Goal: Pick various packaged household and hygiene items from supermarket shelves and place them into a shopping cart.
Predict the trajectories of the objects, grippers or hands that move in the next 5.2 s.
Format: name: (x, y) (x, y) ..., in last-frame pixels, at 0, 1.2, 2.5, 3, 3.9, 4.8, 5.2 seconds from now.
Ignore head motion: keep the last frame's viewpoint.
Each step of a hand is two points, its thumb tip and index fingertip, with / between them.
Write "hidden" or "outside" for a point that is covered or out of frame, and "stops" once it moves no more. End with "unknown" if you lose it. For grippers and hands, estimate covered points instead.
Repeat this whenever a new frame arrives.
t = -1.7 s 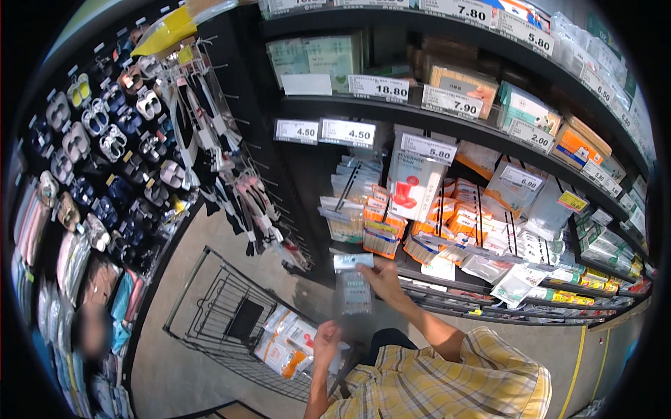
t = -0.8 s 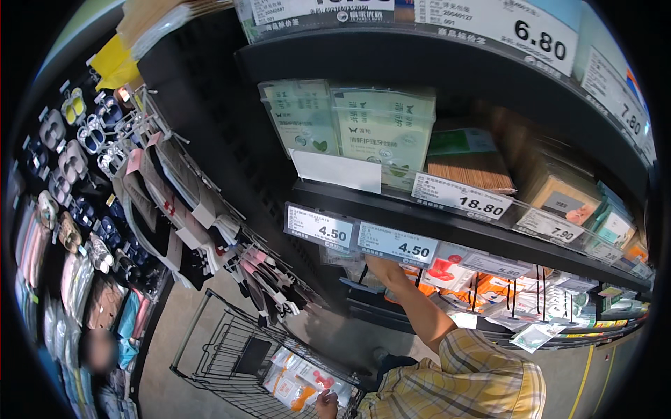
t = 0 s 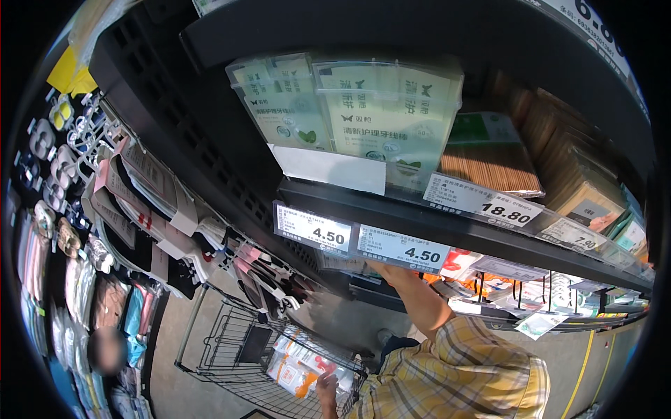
small clear packet with white header: hidden (345, 234) hidden hidden (344, 221) stops
clear pouch with teal label: hidden hidden (327, 387) (335, 384) (316, 385) (376, 340) (395, 314)
left hand: (333, 378)/(328, 373) (334, 377)/(329, 373) (336, 389)/(320, 395) (342, 386)/(333, 391) (321, 387)/(320, 382) (367, 360)/(364, 348) (355, 362)/(347, 345)

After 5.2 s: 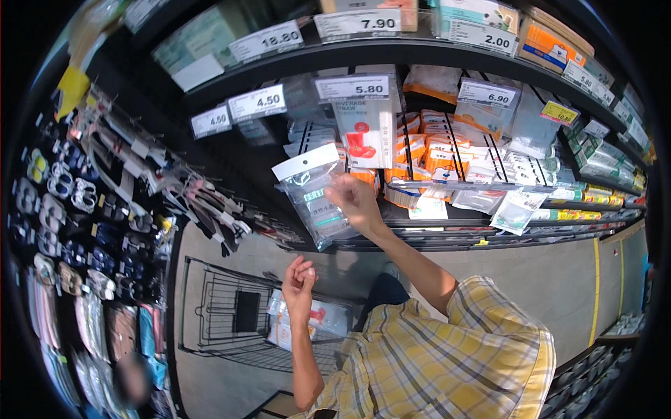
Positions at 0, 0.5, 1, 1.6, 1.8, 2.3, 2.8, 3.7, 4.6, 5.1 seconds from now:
clear pouch with teal label: (317, 197) (307, 150) (286, 128) (286, 126) (288, 126) (294, 130) (295, 130) (290, 121) (296, 114) (296, 114)
pack of beverage straws: (318, 315) (318, 315) (318, 315) (318, 315) (318, 315) (318, 315) (318, 315) (318, 315) (318, 315) (327, 301)
left hand: (311, 271)/(302, 258) (292, 163)/(269, 149) (291, 141)/(254, 122) (283, 127)/(252, 110) (283, 129)/(256, 111) (281, 126)/(263, 109) (284, 125)/(257, 104) (292, 255)/(284, 247) (325, 344)/(320, 342) (345, 311)/(339, 320)
right hand: (328, 193)/(332, 192) (312, 144)/(318, 140) (302, 130)/(303, 127) (296, 122)/(294, 123) (297, 120)/(296, 121) (294, 118)/(296, 115) (296, 117)/(297, 116) (298, 111)/(301, 106) (367, 236)/(362, 218) (543, 311)/(547, 307)

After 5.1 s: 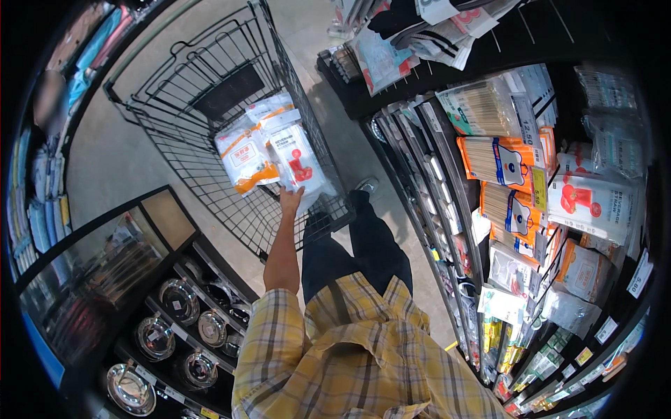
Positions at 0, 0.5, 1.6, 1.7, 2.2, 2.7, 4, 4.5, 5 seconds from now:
pack of beverage straws: (296, 159) (276, 168) (432, 213) (439, 217) (468, 237) (477, 228) (484, 247) (485, 251) (523, 238)
left hand: (303, 188)/(285, 187) (277, 182)/(276, 178) (389, 257)/(398, 241) (398, 253)/(410, 253) (416, 263)/(437, 274) (416, 258)/(419, 245) (421, 283)/(430, 260) (413, 282)/(426, 258) (440, 269)/(447, 249)
right hand: (420, 349)/(424, 349) (411, 318)/(413, 315) (448, 313)/(453, 264) (436, 307)/(451, 264) (457, 276)/(472, 256) (482, 265)/(474, 245) (503, 262)/(505, 245) (535, 254)/(537, 238) (584, 265)/(583, 247)

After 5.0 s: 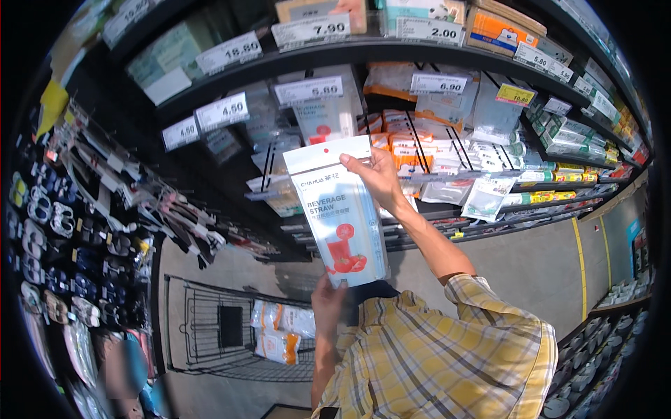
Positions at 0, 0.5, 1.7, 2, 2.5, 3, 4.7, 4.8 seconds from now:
pack of beverage straws: (338, 214) (333, 177) (326, 172) (329, 169) (336, 160) (327, 161) (313, 153) (314, 151)
left hand: (344, 283)/(338, 271) (343, 237)/(342, 231) (338, 217)/(333, 213) (340, 214)/(326, 206) (342, 203)/(318, 189) (333, 204)/(313, 204) (316, 198)/(308, 200) (315, 194)/(306, 195)
right hand: (346, 159)/(341, 155) (331, 119)/(330, 122) (322, 107)/(319, 107) (322, 108)/(321, 109) (323, 108)/(324, 102) (325, 101)/(325, 99) (334, 97)/(332, 94) (333, 98)/(333, 93)

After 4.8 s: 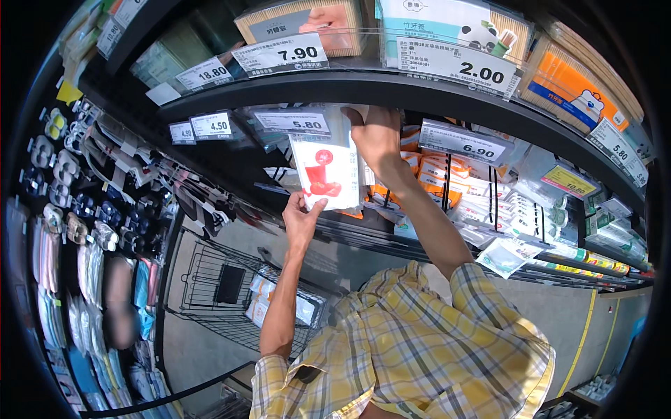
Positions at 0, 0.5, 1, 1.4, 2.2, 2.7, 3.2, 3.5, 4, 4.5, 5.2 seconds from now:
pack of beverage straws: (325, 160) (328, 155) (335, 147) (337, 149) (332, 156) (326, 162) (325, 164) (331, 163) (333, 157) stops
left hand: (323, 199)/(314, 198) (326, 189)/(316, 188) (334, 181)/(321, 177) (336, 182)/(322, 179) (337, 179)/(319, 171) (296, 137)/(286, 129) (297, 138)/(288, 129) (292, 158)/(277, 144) (284, 316)/(276, 316) (293, 329)/(297, 330) (293, 324)/(292, 322)
right hand: (351, 110)/(354, 103) (345, 109)/(357, 91) (344, 110)/(356, 94) (346, 119)/(362, 105) (346, 130)/(357, 111) (349, 127)/(348, 129) (341, 129)/(342, 127) (348, 143)/(363, 123) (386, 264)/(386, 255) (474, 336)/(478, 327) (458, 358)/(464, 355)

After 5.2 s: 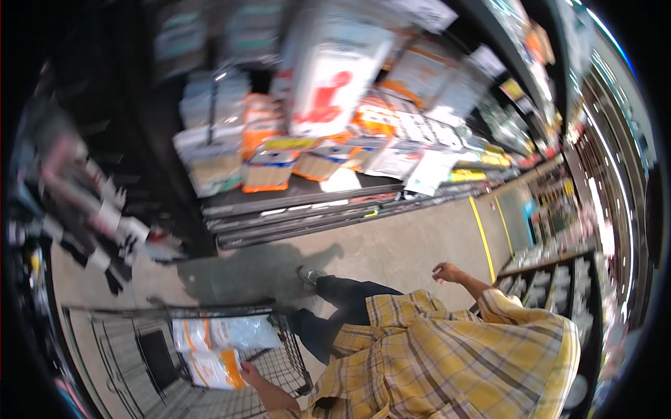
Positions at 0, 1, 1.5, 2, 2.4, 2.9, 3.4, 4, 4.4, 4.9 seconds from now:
white and orange bag of food covers: (215, 368) (280, 364) (394, 223) (446, 179) (450, 162) (462, 119) (449, 107) (458, 105) (453, 104) (430, 95)
left hand: (244, 362)/(240, 361) (315, 394)/(295, 393) (403, 286)/(381, 275) (405, 255)/(395, 246) (401, 232)/(396, 223) (407, 162)/(393, 149) (410, 135)/(379, 115) (410, 125)/(378, 106) (404, 117)/(380, 102) (393, 96)/(374, 91)
right hand: (433, 277)/(434, 273) (402, 251)/(389, 239) (439, 199)/(411, 194) (468, 160)/(447, 152) (466, 130)/(453, 128) (487, 107)/(478, 99) (467, 103)/(468, 96) (476, 100)/(479, 96) (472, 95)/(473, 93) (459, 83)/(453, 78)

